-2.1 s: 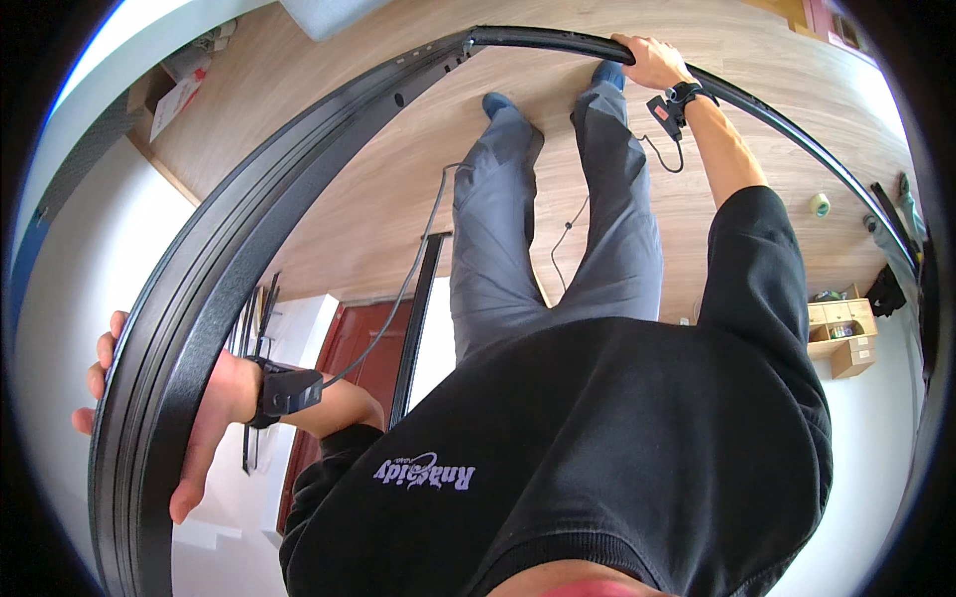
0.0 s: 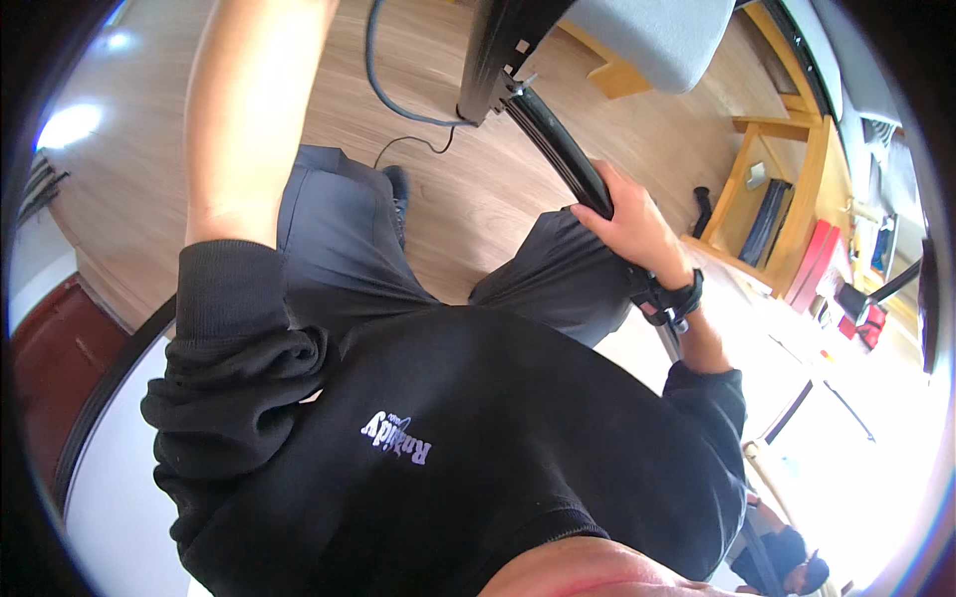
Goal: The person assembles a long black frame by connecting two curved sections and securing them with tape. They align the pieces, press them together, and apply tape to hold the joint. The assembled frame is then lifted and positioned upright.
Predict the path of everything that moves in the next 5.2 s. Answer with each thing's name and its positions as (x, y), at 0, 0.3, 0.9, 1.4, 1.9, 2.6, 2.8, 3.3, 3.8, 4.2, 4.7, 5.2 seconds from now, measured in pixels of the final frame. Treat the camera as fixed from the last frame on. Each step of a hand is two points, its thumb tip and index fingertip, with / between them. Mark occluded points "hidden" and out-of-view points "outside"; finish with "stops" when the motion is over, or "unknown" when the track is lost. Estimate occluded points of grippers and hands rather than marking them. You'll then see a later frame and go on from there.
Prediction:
wide black metal frame post: (508, 37) (568, 17) outside (552, 14) (585, 20) (615, 19) (621, 18) (660, 33) outside outside outside outside
long narrow black frame rail: (605, 201) (598, 196) (639, 181) (641, 184) (632, 193) (629, 193) (623, 190) (633, 207) (669, 280) (663, 278) stops
left hand: outside outside outside outside (537, 9)/outside (558, 19)/outside (561, 20)/outside outside unknown
right hand: (579, 206)/(586, 159) (566, 178)/(596, 151) (617, 180)/(652, 186) (620, 192)/(656, 198) (607, 197)/(644, 200) (606, 196)/(636, 188) (601, 189)/(630, 180) (588, 178)/(613, 147) (587, 172)/(605, 150) (583, 165)/(605, 150) (580, 166)/(597, 148) (579, 168)/(596, 142)

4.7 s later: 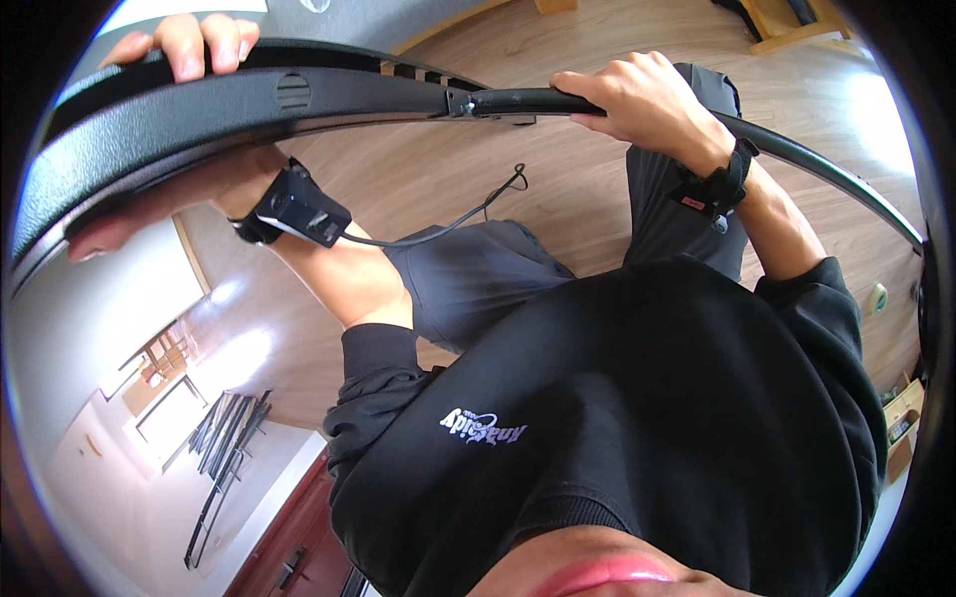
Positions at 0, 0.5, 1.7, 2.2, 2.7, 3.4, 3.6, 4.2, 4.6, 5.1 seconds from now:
wide black metal frame post: (239, 107) (233, 131) (212, 126) (230, 113) (291, 116) (350, 167) (395, 170) (432, 191) (464, 206) (429, 161)
long narrow black frame rail: (732, 128) (737, 132) (754, 141) (745, 130) (725, 128) (655, 162) (669, 173) (540, 89) (690, 179) (682, 167)
left hand: (95, 292)/(139, 57) (100, 335)/(121, 75) (463, 111)/(352, 43) (452, 88)/(325, 85) (453, 88)/(350, 57) (459, 142)/(382, 90) (473, 158)/(397, 100) (487, 169)/(405, 121) (528, 192)/(436, 134) (514, 169)/(416, 97)
right hand: (577, 111)/(570, 85) (579, 112)/(562, 83) (579, 115)/(585, 96) (564, 102)/(567, 93) (622, 184)/(614, 171) (721, 173)/(680, 119) (729, 172)/(693, 130) (662, 267)/(642, 254) (657, 185)/(653, 148) (667, 142)/(620, 149)

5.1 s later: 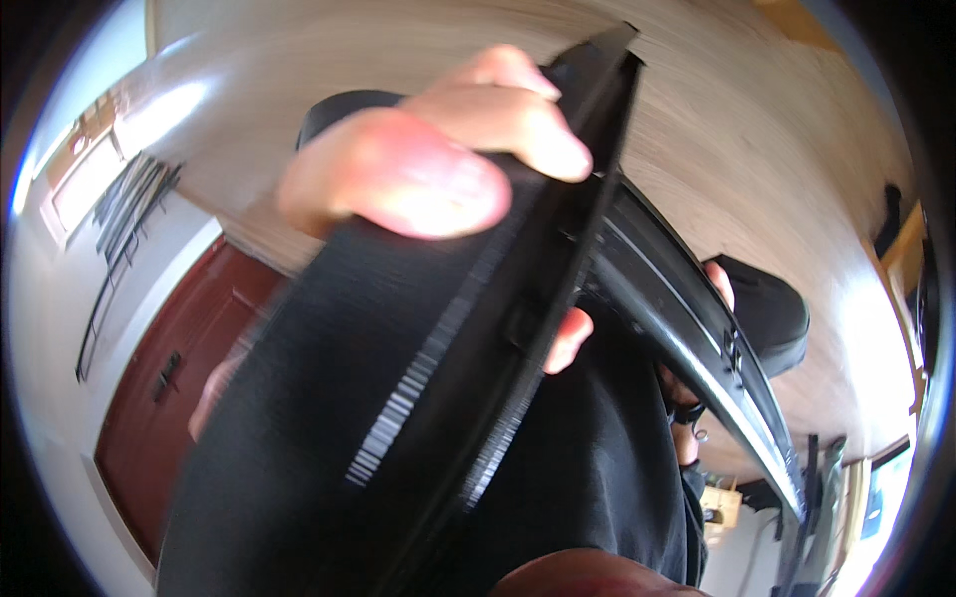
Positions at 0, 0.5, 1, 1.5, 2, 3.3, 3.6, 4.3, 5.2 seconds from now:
wide black metal frame post: (418, 343) (208, 30) outside hidden hidden hidden hidden hidden hidden
long narrow black frame rail: (714, 343) (759, 364) (783, 353) (776, 393) (788, 326) (799, 318) (795, 299) (789, 314) (796, 313)
right hand: (731, 302)/(689, 245) (730, 324)/(738, 239) (748, 439)/(760, 423) (784, 476)/(787, 460) (815, 429)/(802, 396) (835, 241)/(881, 186) (820, 215)/(860, 177) (836, 222)/(870, 181) (831, 191)/(864, 139)

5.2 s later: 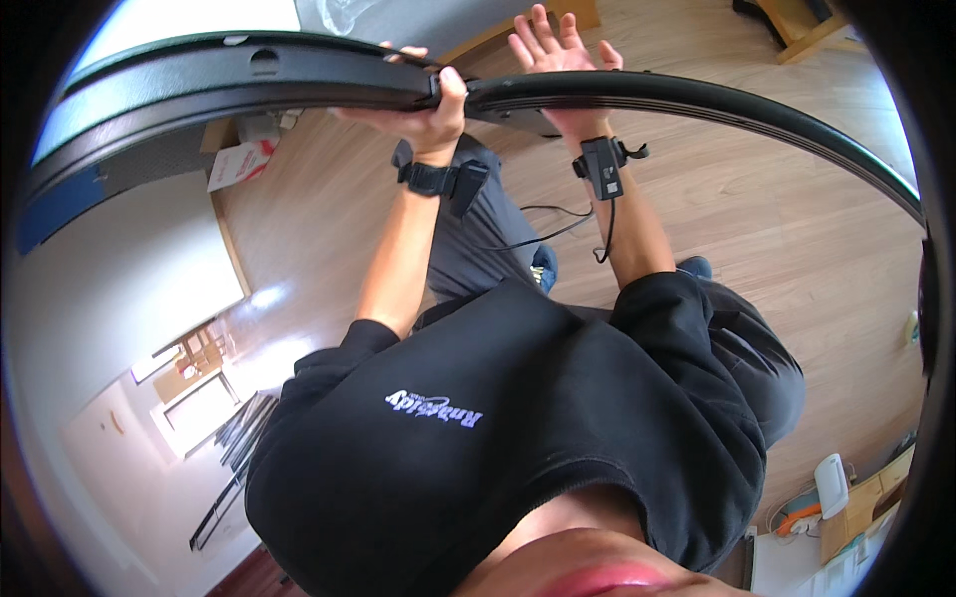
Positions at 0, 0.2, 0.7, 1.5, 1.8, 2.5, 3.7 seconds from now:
wide black metal frame post: (239, 78) (243, 72) (241, 76) (304, 97) (283, 96) (335, 39) (416, 50)
long narrow black frame rail: (702, 99) (702, 98) (706, 97) (685, 92) (724, 116) (740, 118) (774, 151)
roll of clear tape: (913, 325) (913, 325) (913, 325) (837, 288) (832, 286) (627, 171) (597, 225)
left hand: (441, 74)/(315, 102) (451, 73)/(316, 100) (445, 76)/(315, 106) (412, 81)/(352, 70) (416, 91)/(361, 64) (462, 69)/(344, 74) (481, 66)/(385, 45)
right hand: (608, 40)/(566, 10) (608, 39)/(578, 13) (610, 43)/(578, 26) (833, 262)/(836, 272) (817, 266)/(827, 276) (639, 160)/(639, 159) (605, 200)/(613, 190)

